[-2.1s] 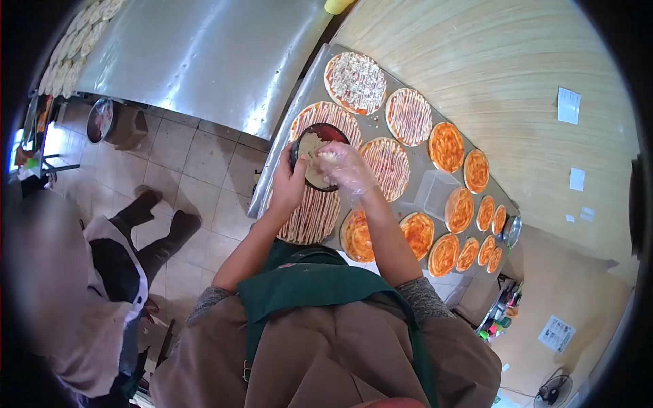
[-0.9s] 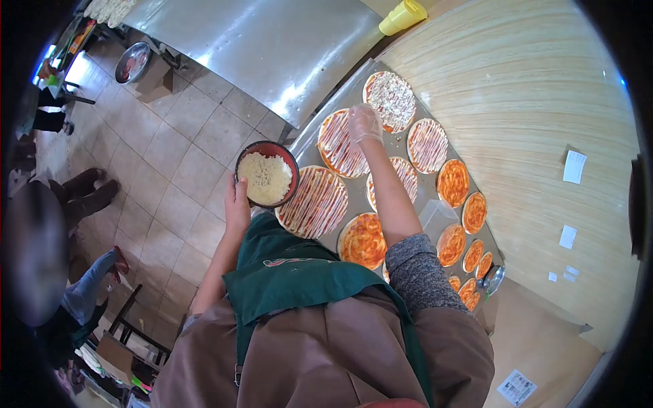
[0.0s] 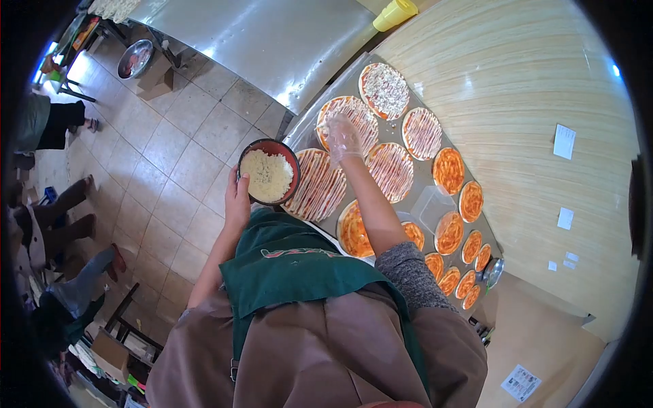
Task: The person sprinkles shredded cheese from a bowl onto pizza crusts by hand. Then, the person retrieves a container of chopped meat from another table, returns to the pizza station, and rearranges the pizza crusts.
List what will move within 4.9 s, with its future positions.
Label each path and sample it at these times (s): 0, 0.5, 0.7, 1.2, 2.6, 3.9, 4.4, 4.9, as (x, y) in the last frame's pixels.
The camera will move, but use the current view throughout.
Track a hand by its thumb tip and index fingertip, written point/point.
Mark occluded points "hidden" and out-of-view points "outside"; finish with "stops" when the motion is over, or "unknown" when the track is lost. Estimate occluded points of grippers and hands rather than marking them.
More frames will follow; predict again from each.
red and black bowl of shredded cheese: (269, 172) (270, 185) (268, 186) (265, 186) (329, 155) (294, 158) (284, 160) (285, 163)
left hand: (244, 174)/(245, 165) (245, 187)/(245, 178) (244, 188)/(243, 177) (240, 188)/(237, 178) (309, 148)/(304, 143) (268, 154)/(269, 150) (256, 158)/(260, 156) (259, 160)/(257, 156)
right hand: (334, 134)/(333, 133) (340, 155)/(340, 149) (352, 162)/(354, 156) (315, 137)/(314, 134) (367, 133)/(366, 128) (381, 138)/(379, 134) (348, 140)/(349, 140) (353, 141)/(353, 143)

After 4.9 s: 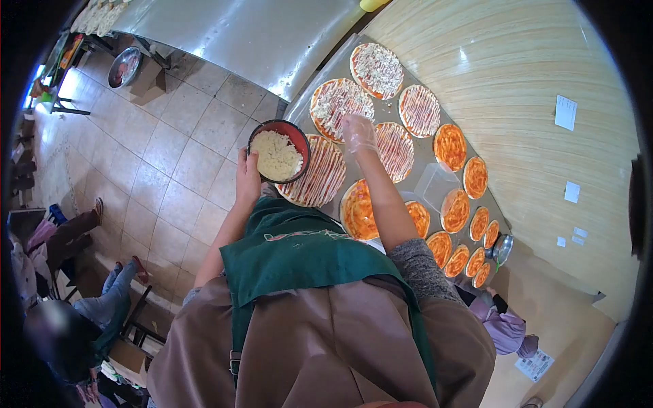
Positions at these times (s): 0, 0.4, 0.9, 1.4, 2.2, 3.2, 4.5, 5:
red and black bowl of shredded cheese: (280, 151) (307, 147) (327, 142) (298, 145) (282, 150) (281, 150) (283, 148) (311, 133)
left hand: (253, 151)/(251, 147) (288, 145)/(282, 138) (309, 137)/(299, 131) (273, 143)/(270, 139) (256, 149)/(258, 146) (254, 148)/(256, 144) (258, 148)/(258, 144) (290, 132)/(284, 128)
right hand: (348, 123)/(348, 125) (303, 164)/(308, 155) (329, 134)/(327, 133) (366, 107)/(368, 105) (344, 99)/(347, 98) (344, 124)/(344, 125) (352, 116)/(353, 112) (312, 145)/(310, 141)

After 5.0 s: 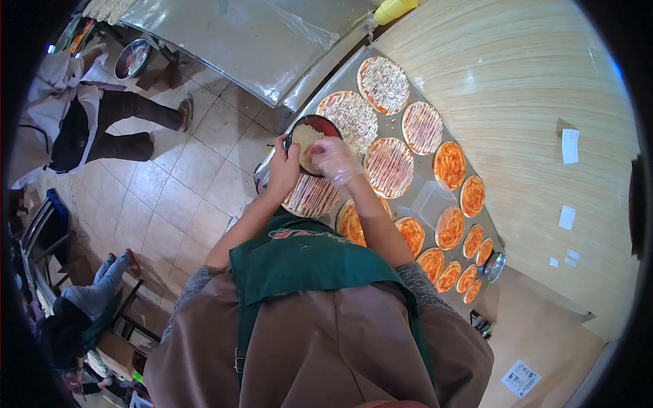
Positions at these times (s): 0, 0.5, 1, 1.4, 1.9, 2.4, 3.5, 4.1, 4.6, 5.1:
red and black bowl of shredded cheese: (314, 146) (302, 145) (282, 144) (279, 149) (299, 155) (340, 179) (379, 166) (336, 169) (329, 173) (333, 177)
left hand: (295, 143)/(288, 138) (278, 143)/(278, 140) (257, 143)/(258, 141) (255, 149)/(256, 146) (275, 153)/(273, 149) (325, 172)/(320, 166) (367, 154)/(357, 146) (316, 162)/(317, 161) (306, 167)/(305, 162) (312, 170)/(313, 165)
right hand: (315, 157)/(313, 154) (369, 120)/(371, 118) (358, 93)/(356, 94) (344, 96)/(343, 97) (314, 139)/(318, 139) (320, 192)/(325, 174) (447, 144)/(444, 143) (442, 114)/(440, 114) (428, 109)/(429, 108) (417, 115)/(415, 115)

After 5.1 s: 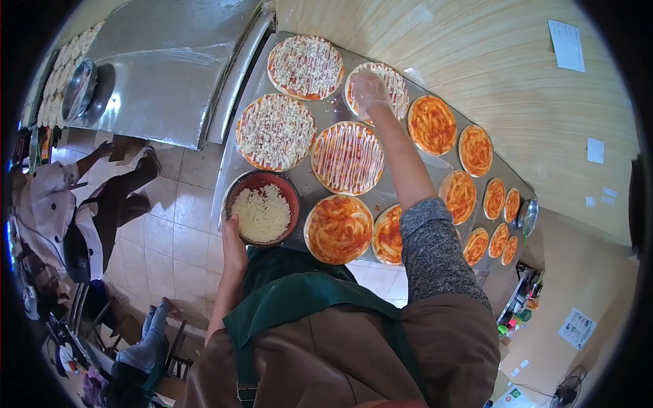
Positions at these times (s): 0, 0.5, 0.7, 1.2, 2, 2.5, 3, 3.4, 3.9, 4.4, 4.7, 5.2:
red and black bowl of shredded cheese: (262, 208) (270, 207) (278, 204) (315, 180) (372, 140) (342, 158) (325, 168) (326, 174) (327, 173) (321, 174) stops
left hand: (230, 215)/(239, 203) (238, 213)/(247, 204) (246, 208)/(253, 195) (286, 180)/(286, 168) (354, 136)/(342, 130) (319, 155)/(314, 150) (299, 167)/(290, 162) (300, 173)/(296, 164) (300, 172)/(296, 163) (295, 174)/(285, 167) (291, 174)/(282, 166) (286, 173)/(284, 163)
right hand: (358, 83)/(358, 83) (372, 121)/(372, 106) (377, 111)/(377, 112) (404, 103)/(401, 103) (374, 133)/(369, 130) (399, 83)/(400, 84) (381, 88)/(379, 89) (388, 95)/(379, 93) (378, 93)/(370, 91) (366, 74)/(371, 77) (376, 66)/(376, 68) (400, 75)/(400, 77)

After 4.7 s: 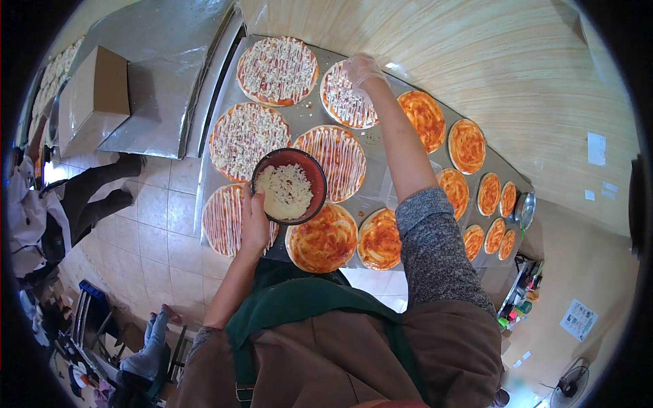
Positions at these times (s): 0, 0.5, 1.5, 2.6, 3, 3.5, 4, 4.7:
red and black bowl of shredded cheese: (289, 187) (287, 187) (296, 190) (338, 155) (323, 159) (316, 168) (309, 169) (304, 176)
left hand: (259, 191)/(254, 181) (254, 191)/(254, 178) (267, 193)/(263, 182) (313, 151)/(305, 144) (296, 158)/(291, 151) (287, 166)/(286, 160) (280, 168)/(282, 161) (275, 178)/(279, 168)
right hand: (351, 64)/(352, 66) (378, 72)/(379, 74) (355, 101)/(356, 102) (353, 143)/(348, 141) (383, 92)/(385, 96) (390, 109)/(390, 109) (364, 114)/(366, 114) (390, 99)/(391, 101)

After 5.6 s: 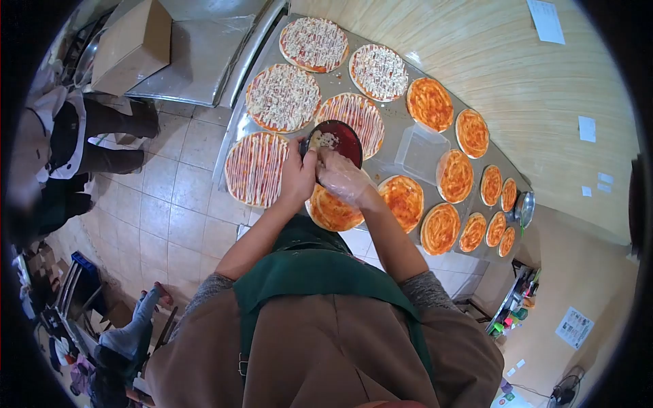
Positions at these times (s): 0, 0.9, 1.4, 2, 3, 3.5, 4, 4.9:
red and black bowl of shredded cheese: (334, 152) (306, 165) (272, 167) (267, 180) (292, 198) (312, 189) (319, 176) (314, 159)
left hand: (312, 150)/(305, 139) (283, 162)/(280, 156) (246, 170)/(246, 163) (242, 184)/(241, 175) (267, 197)/(264, 186) (290, 185)/(286, 174) (299, 170)/(291, 163) (296, 153)/(289, 148)
right hand: (315, 164)/(318, 156) (377, 124)/(379, 126) (361, 99)/(362, 99) (331, 109)/(331, 108) (366, 146)/(365, 146) (310, 184)/(312, 167) (319, 174)/(321, 174) (364, 122)/(364, 121)

